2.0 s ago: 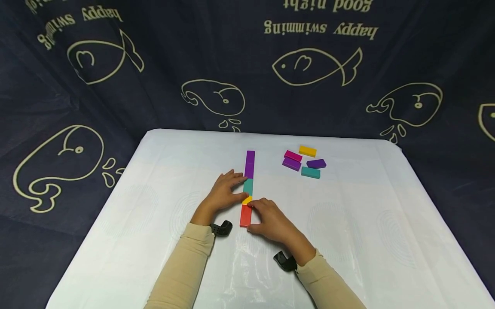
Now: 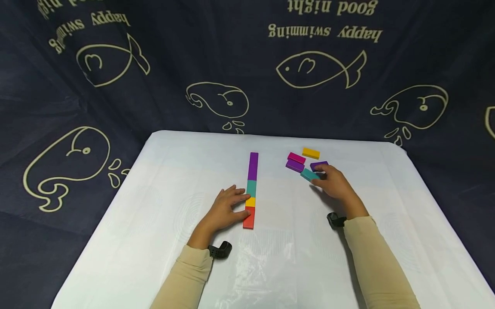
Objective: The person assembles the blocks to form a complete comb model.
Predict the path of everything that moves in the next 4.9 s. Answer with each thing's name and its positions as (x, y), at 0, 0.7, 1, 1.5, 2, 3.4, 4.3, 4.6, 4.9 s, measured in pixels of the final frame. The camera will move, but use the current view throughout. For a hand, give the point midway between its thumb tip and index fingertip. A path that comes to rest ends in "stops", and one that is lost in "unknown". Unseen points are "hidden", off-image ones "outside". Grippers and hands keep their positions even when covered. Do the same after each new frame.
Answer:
teal rectangular block: (310, 176) (305, 180) (305, 180) (300, 183) (290, 190) (248, 233) (247, 240) stops
right hand: (315, 174) (307, 179) (308, 180) (304, 183) (293, 190) (249, 236) (249, 244) stops

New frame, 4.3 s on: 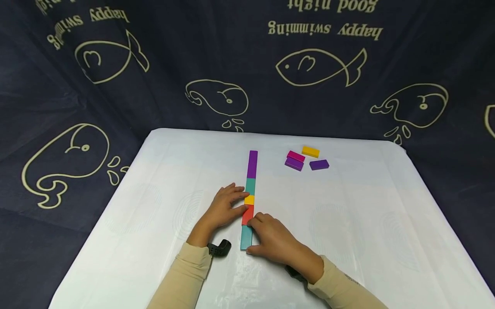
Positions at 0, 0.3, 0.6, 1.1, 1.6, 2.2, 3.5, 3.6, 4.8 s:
purple rectangular block: (294, 164) (294, 164) (294, 164) (294, 164) (294, 164) (293, 163) (293, 165) (292, 165) (269, 157)
left hand: (248, 202) (248, 202) (248, 202) (247, 200) (250, 182) (256, 175) stops
right hand: (248, 241) (247, 242) (247, 241) (260, 217) (293, 174) (298, 163) (294, 165) (294, 165) (271, 155)

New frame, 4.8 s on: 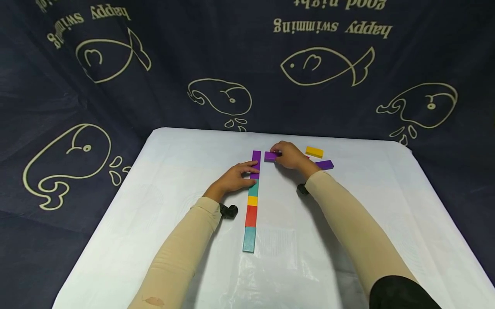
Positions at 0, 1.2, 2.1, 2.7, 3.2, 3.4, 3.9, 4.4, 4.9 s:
magenta rectangular block: (300, 156) (300, 156) (298, 157) (299, 157) (298, 156) (299, 156) (296, 158) (288, 161) (278, 164)
right hand: (274, 156) (270, 155) (296, 150) (302, 155) (302, 156) (302, 156) (298, 157) (291, 160) (280, 163)

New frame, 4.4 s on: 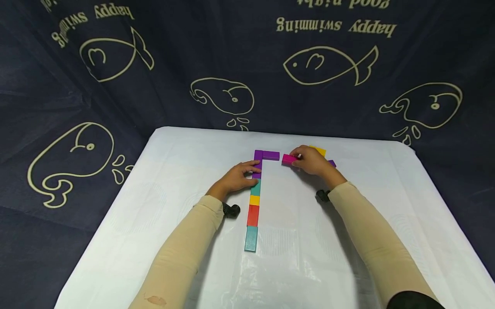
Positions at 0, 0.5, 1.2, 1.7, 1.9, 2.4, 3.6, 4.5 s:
magenta rectangular block: (290, 160) (280, 163) (270, 165) stops
right hand: (293, 160) (282, 163) (272, 165) (271, 164) (271, 164) (271, 165) (327, 157) (329, 166)

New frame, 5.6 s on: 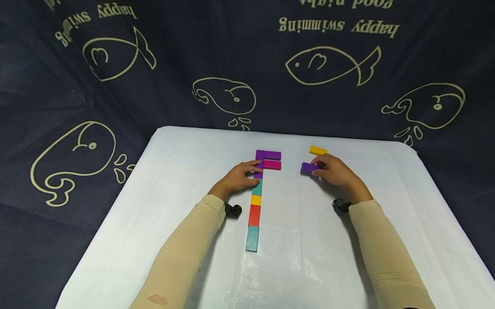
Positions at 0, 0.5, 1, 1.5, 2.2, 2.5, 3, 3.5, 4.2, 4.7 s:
dark violet rectangular block: (309, 169) (296, 173) (282, 175) (274, 175) stops
right hand: (314, 169) (300, 172) (286, 175) (277, 175) (274, 175) (273, 175) (273, 175) (285, 165) (319, 149) (320, 151)

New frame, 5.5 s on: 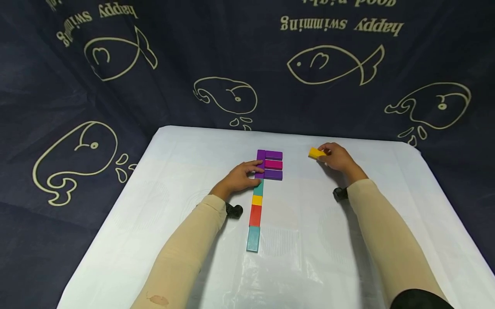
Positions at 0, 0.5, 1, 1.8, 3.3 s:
yellow rectangular block: (317, 154) (307, 158) (294, 167) (278, 181) (272, 185)
right hand: (321, 154) (309, 158) (295, 168) (279, 183) (273, 187)

